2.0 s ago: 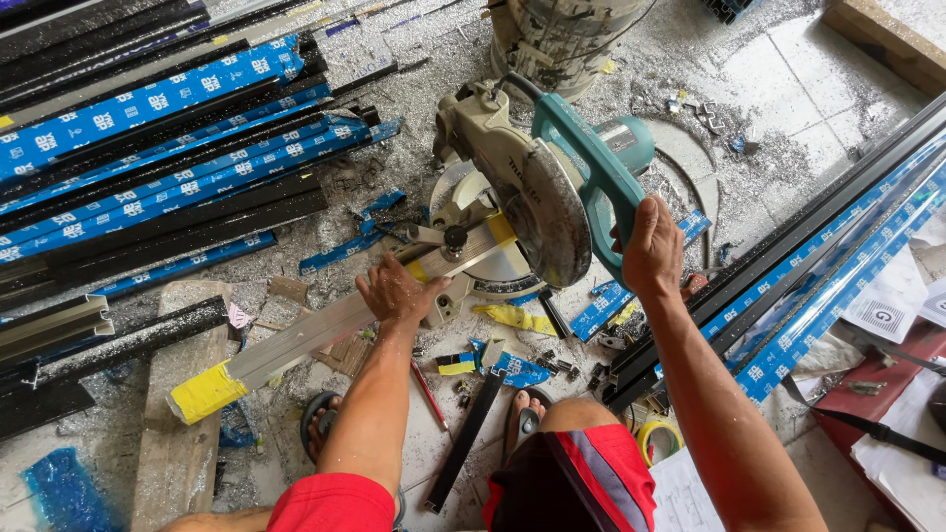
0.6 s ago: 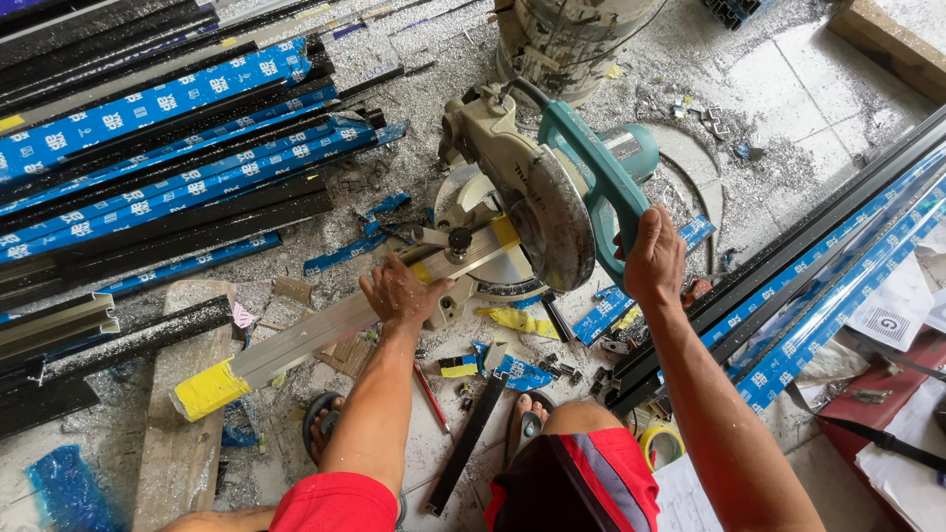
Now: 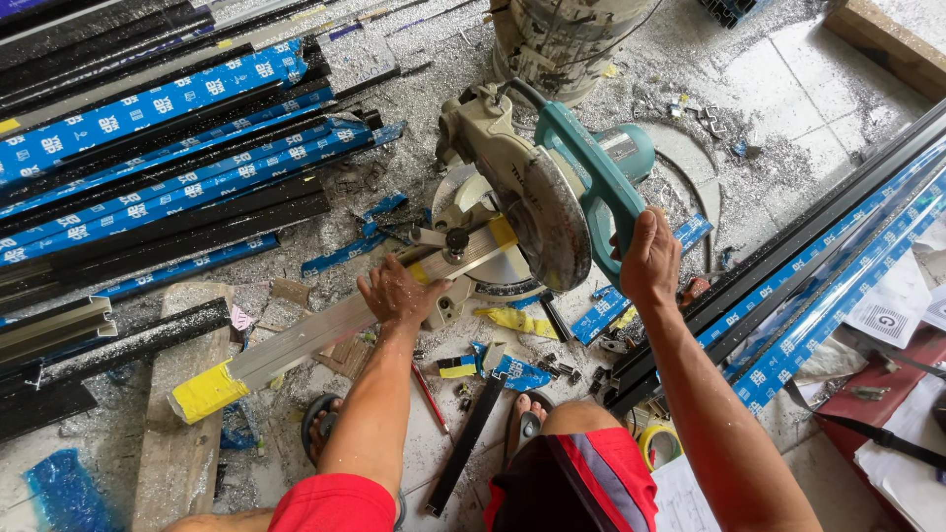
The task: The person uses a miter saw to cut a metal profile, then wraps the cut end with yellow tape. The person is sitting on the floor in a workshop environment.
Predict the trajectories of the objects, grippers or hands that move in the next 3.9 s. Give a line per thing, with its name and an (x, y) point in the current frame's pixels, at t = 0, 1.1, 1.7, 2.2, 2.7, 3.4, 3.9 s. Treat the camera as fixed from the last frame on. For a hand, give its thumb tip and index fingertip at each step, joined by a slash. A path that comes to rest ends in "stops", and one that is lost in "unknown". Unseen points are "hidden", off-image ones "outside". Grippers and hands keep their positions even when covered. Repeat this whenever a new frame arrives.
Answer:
miter saw with teal handle: (532, 205) (534, 206) (532, 205) (531, 204) (529, 208) (530, 161) (529, 177)
right hand: (652, 223)/(623, 237) (649, 228)/(622, 239) (648, 231)/(622, 238) (648, 233)/(621, 239) (645, 237)/(621, 242) (610, 6)/(629, 27) (570, 224)/(574, 229)

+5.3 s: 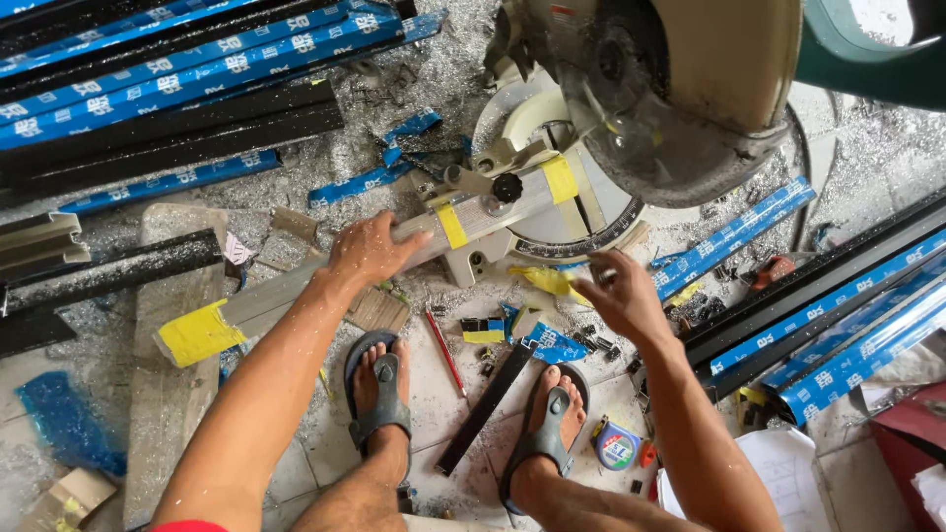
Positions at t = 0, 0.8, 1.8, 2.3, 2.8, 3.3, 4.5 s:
bundle of silver metal profiles: (370, 259) (364, 265) (370, 251) (374, 251) (373, 260) (325, 309) (377, 291)
yellow tape roll: (701, 438) (701, 438) (701, 438) (701, 438) (701, 438) (701, 438) (729, 418)
left hand: (427, 241)/(396, 233) (440, 241)/(408, 255) (434, 234)/(398, 232) (436, 229)/(398, 234) (434, 238)/(399, 241) (378, 323)/(347, 298) (411, 353)/(399, 275)
right hand: (572, 284)/(586, 265) (492, 196)/(521, 172) (504, 217)/(488, 186) (509, 205)/(512, 178) (500, 215)/(508, 210) (584, 347)/(571, 345) (704, 443)/(746, 435)

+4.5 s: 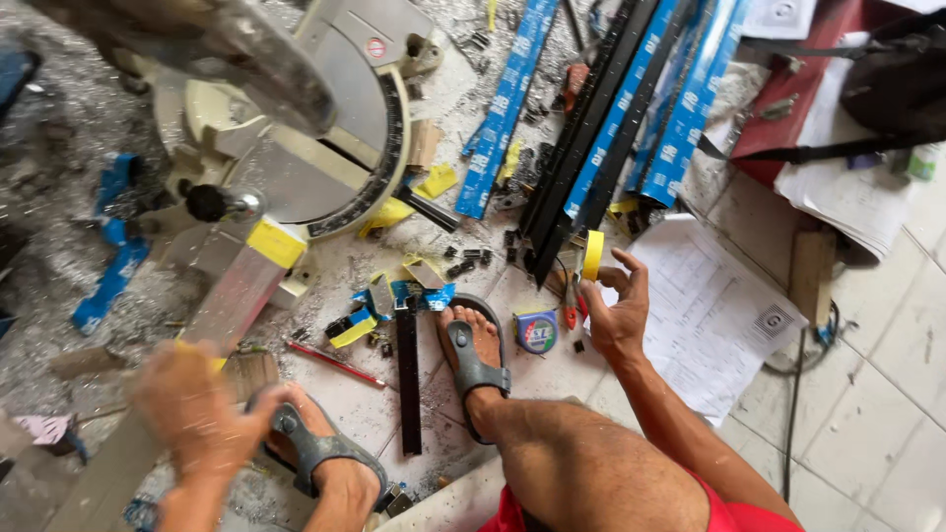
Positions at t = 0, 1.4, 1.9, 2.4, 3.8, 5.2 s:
bundle of silver metal profiles: (177, 392) (108, 444) (108, 444) (108, 444) (108, 444) (118, 448)
yellow tape roll: (593, 256) (376, 299) (336, 295) (289, 296) (288, 300) (309, 287)
left hand: (284, 404)/(198, 355) (376, 335)/(365, 291) (353, 318)/(326, 278) (335, 307)/(331, 295) (322, 301)/(314, 298) (286, 263)/(242, 283)
right hand: (584, 292)/(613, 262) (420, 318)/(418, 275) (392, 311)/(384, 261) (341, 323)/(326, 272) (328, 309)/(323, 275) (324, 274)/(326, 267)

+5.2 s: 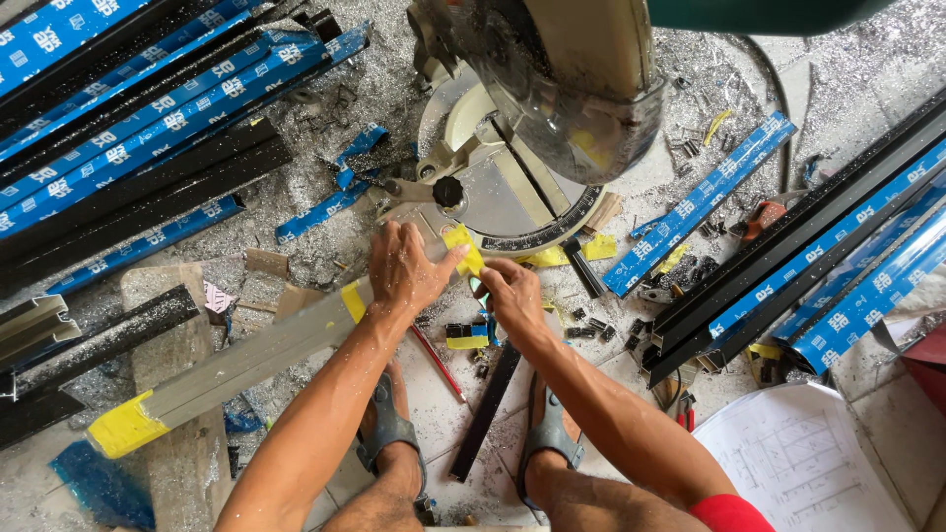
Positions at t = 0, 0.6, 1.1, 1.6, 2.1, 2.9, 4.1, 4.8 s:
bundle of silver metal profiles: (293, 337) (325, 503) hidden outside outside outside outside outside
yellow tape roll: (482, 284) (574, 343) outside (677, 438) (733, 505) hidden hidden outside
left hand: (464, 256)/(423, 255) (535, 343)/(475, 386) outside outside/(594, 530) (612, 531)/(608, 459) outside/(619, 462) outside/(632, 497) (576, 499)/(578, 438)
right hand: (487, 278)/(486, 273) (548, 375)/(548, 334) outside (697, 426)/(689, 367) (779, 481)/(715, 468) (667, 485)/(619, 452) (635, 474)/(612, 472) outside

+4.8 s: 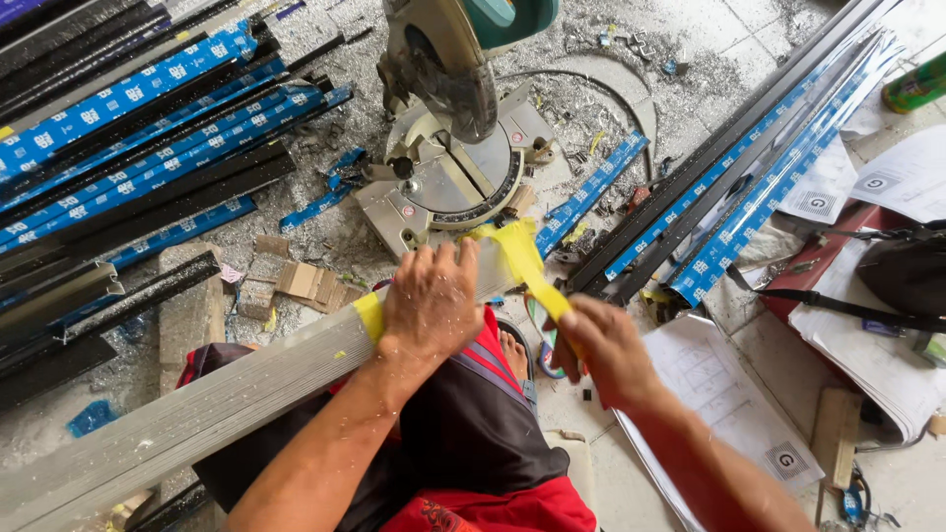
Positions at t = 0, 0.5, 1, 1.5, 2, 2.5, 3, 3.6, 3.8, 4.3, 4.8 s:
bundle of silver metal profiles: (259, 384) (285, 397) (267, 394) (288, 395) (257, 408) (278, 408) (262, 411) (273, 410) (278, 411) (263, 409) (263, 399)
yellow tape roll: (568, 340) (515, 256) (568, 346) (512, 255) (519, 259) (508, 244) (497, 227) (477, 244) (472, 249) (487, 254) (464, 248)
left hand: (477, 310)/(471, 260) (514, 351)/(501, 307) (478, 309)/(469, 255) (505, 356)/(498, 297) (447, 324)/(445, 266) (466, 359)/(462, 282) (460, 337)/(453, 272) (468, 343)/(452, 278) (478, 362)/(464, 298) (457, 331)/(448, 274) (466, 327)/(439, 267)
right hand: (560, 325)/(546, 361) (532, 260)/(496, 272) (559, 322)/(540, 349) (535, 287)/(503, 292) (522, 260)/(512, 300) (496, 281)/(517, 293) (514, 202)/(481, 236) (505, 307)/(504, 302) (512, 237)/(465, 244) (485, 227)/(479, 282) (503, 327)/(509, 352)

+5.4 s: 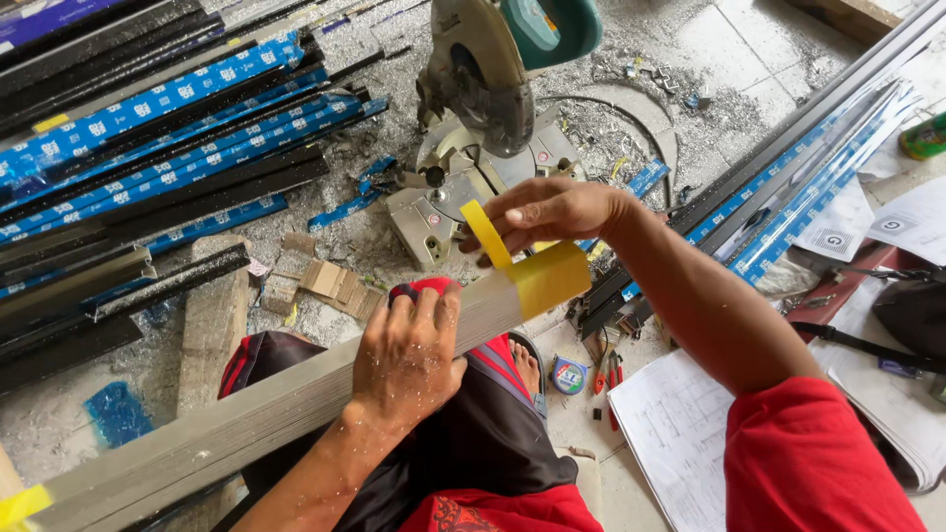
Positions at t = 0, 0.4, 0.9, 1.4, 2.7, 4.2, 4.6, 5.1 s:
bundle of silver metal profiles: (296, 399) (307, 379) (348, 351) (340, 386) (339, 377) (359, 378) (337, 376) (342, 347)
yellow tape roll: (485, 236) (532, 206) (572, 329) (530, 245) (506, 222) (511, 257) (505, 231) (551, 337)
left hand: (453, 355)/(454, 292) (481, 330)/(475, 258) (490, 312)/(476, 244) (501, 373)/(502, 301) (500, 346)/(487, 284) (540, 371)/(496, 306) (500, 344)/(484, 291) (486, 305)/(463, 247)
right hand: (513, 217)/(469, 238) (531, 176)/(497, 213) (565, 316)/(551, 341) (569, 227)/(516, 253) (570, 195)/(512, 220) (559, 247)/(490, 234) (548, 211)/(498, 209) (546, 328)/(538, 355)

